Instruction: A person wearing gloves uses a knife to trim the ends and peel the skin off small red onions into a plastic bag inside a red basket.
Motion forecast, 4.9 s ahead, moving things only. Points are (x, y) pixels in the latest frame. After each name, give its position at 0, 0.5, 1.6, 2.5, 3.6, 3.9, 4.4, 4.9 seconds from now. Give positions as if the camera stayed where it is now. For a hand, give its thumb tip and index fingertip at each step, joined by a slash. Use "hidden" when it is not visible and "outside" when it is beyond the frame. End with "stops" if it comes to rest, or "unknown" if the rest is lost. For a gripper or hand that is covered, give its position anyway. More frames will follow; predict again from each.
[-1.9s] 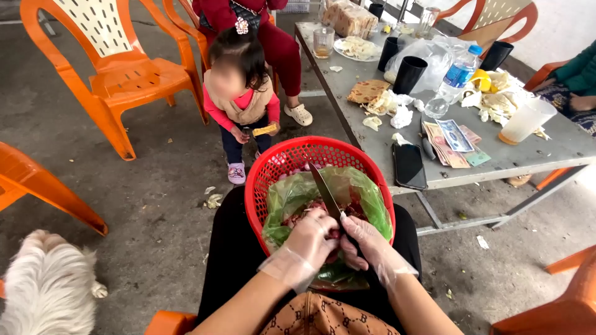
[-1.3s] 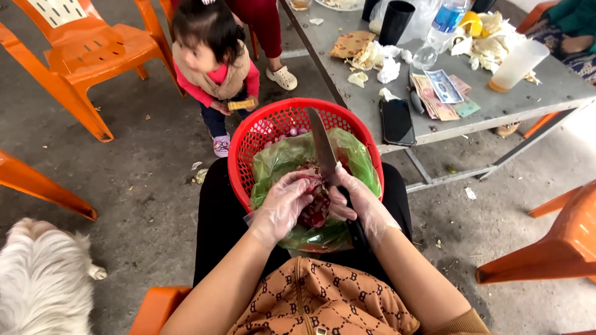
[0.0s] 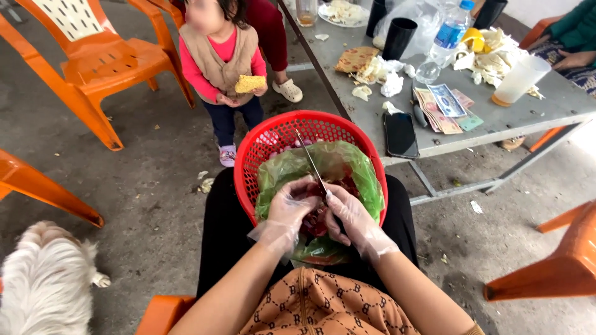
black-handled kitchen knife: (321, 184) (326, 181) (340, 170) (339, 175) (336, 176) (343, 173) (325, 181) (311, 185)
small red onion: (312, 190) (315, 194) (308, 190) (321, 194) (310, 195) (315, 188) (312, 178) (308, 189)
left hand: (325, 199)/(313, 179) (329, 202)/(321, 186) (302, 187)/(306, 174) (315, 201)/(319, 188) (334, 201)/(329, 189) (316, 184)/(316, 182) (309, 181)/(310, 165) (321, 180)/(324, 181)
right hand: (329, 195)/(316, 185) (329, 185)/(323, 192) (327, 194)/(361, 160) (329, 200)/(324, 176) (323, 195)/(325, 171) (333, 187)/(333, 170) (332, 193)/(324, 174) (322, 207)/(319, 178)

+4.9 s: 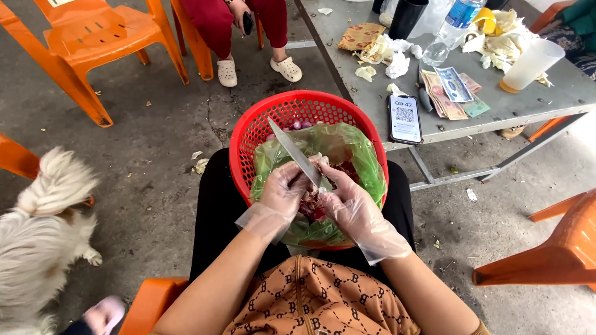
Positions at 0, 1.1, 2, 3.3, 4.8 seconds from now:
black-handled kitchen knife: (311, 171) (336, 170) (328, 167) (330, 175) (321, 170)
left hand: (322, 167)/(325, 168) (315, 179)/(320, 165) (310, 169)/(303, 158) (309, 170)/(309, 166) (317, 174)/(312, 163)
right hand: (322, 195)/(319, 165) (345, 169)/(332, 185) (336, 177)/(320, 168) (338, 172)/(320, 188) (332, 187)/(319, 169)

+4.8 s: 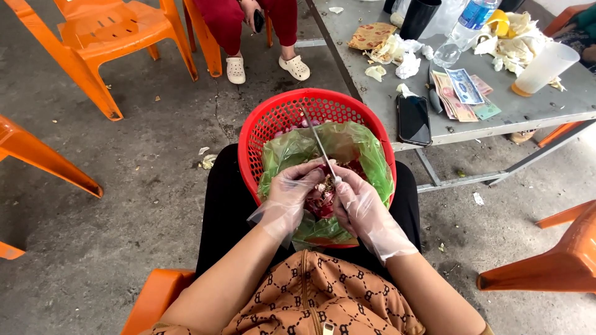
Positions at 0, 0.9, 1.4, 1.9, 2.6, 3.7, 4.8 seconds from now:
black-handled kitchen knife: (330, 167) (327, 169) (341, 170) (334, 164) (350, 161) (325, 170) (328, 172)
left hand: (325, 171)/(321, 160) (326, 172)/(323, 167) (321, 168)/(323, 159) (317, 168)/(318, 158) (313, 165)/(322, 173) (316, 166)/(320, 166) (323, 169)/(316, 172)
right hand: (339, 185)/(327, 167) (334, 182)/(329, 163) (350, 173)/(332, 165) (344, 177)/(328, 169) (358, 168)/(346, 168) (337, 182)/(323, 168) (339, 188)/(326, 168)

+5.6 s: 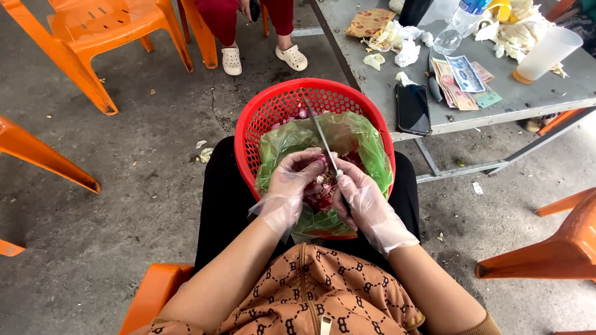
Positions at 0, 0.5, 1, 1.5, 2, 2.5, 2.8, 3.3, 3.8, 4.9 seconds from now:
black-handled kitchen knife: (332, 161) (326, 165) (331, 160) (345, 167) (345, 164) (343, 168) (346, 155) (347, 151) (350, 149) (339, 153)
small red onion: (319, 162) (319, 165) (326, 167) (322, 165) (313, 164) (296, 145) (289, 109) hidden hidden hidden
small red onion: hidden hidden hidden hidden hidden hidden hidden (303, 134) (328, 165) (311, 158)
left hand: (325, 162)/(315, 155) (329, 164)/(321, 153) (336, 170)/(330, 155) (326, 169)/(326, 156) (311, 157)/(312, 150) (290, 136)/(296, 133) (286, 100)/(285, 93) (298, 119)/(306, 105) (333, 167)/(328, 136) (316, 162)/(317, 142)
right hand: (341, 175)/(328, 159) (335, 183)/(327, 161) (338, 175)/(328, 170) (361, 170)/(351, 182) (360, 159)/(358, 201) (351, 160)/(354, 202) (352, 162)/(346, 159) (354, 156)/(339, 150) (335, 165)/(334, 152) (351, 160)/(335, 145)

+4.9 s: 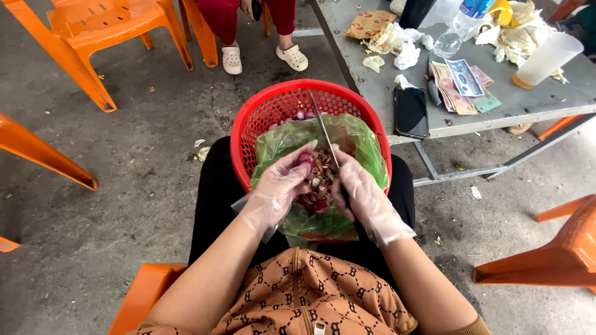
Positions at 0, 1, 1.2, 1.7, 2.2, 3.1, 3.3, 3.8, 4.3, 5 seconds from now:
black-handled kitchen knife: (333, 156) (317, 170) (319, 170) (337, 154) (330, 160) (330, 163) (335, 170) (338, 172) (336, 172) (328, 163)
small red onion: (305, 161) (317, 165) (321, 166) (323, 162) (319, 173) (315, 174) (316, 172) (315, 172) (314, 166) (304, 163)
left hand: (311, 165)/(312, 145) (318, 175)/(319, 156) (321, 173)/(322, 155) (331, 173)/(328, 156) (321, 164)/(318, 157) (319, 167)/(316, 164) (308, 161)/(307, 160) (310, 159)/(314, 164) (309, 162)/(317, 155) (299, 157)/(305, 157)
right hand: (345, 164)/(330, 148) (331, 200)/(324, 164) (334, 197)/(326, 167) (348, 172)/(328, 169) (340, 179)/(320, 169) (341, 173)/(320, 189) (352, 163)/(347, 211) (352, 168)/(355, 207) (354, 164)/(352, 209) (335, 164)/(328, 190)

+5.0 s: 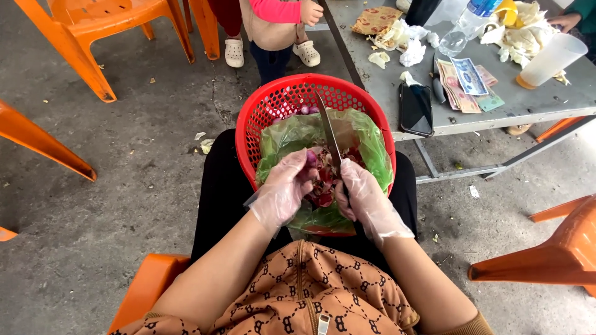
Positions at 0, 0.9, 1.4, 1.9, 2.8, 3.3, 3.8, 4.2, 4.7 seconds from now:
black-handled kitchen knife: (336, 158) (330, 159) (329, 159) (320, 153) (344, 166) (358, 160) (352, 148) (347, 144) (337, 154)
small red onion: (311, 158) (317, 161) (317, 159) (315, 169) (323, 158) (302, 145) (296, 103) hidden hidden
left hand: (306, 152)/(313, 152) (316, 153)/(315, 157) (312, 155)/(314, 154) (328, 165)/(322, 160) (323, 156)/(323, 143) (299, 138)/(309, 134) (289, 102)/(298, 88) (314, 131)/(321, 119) (326, 144)/(325, 135)
right hand: (343, 160)/(336, 185) (341, 170)/(323, 163) (340, 174)/(323, 160) (324, 182)/(331, 158) (360, 156)/(357, 200) (374, 150)/(368, 192) (360, 155)/(349, 160) (355, 151)/(337, 137) (347, 164)/(326, 153)

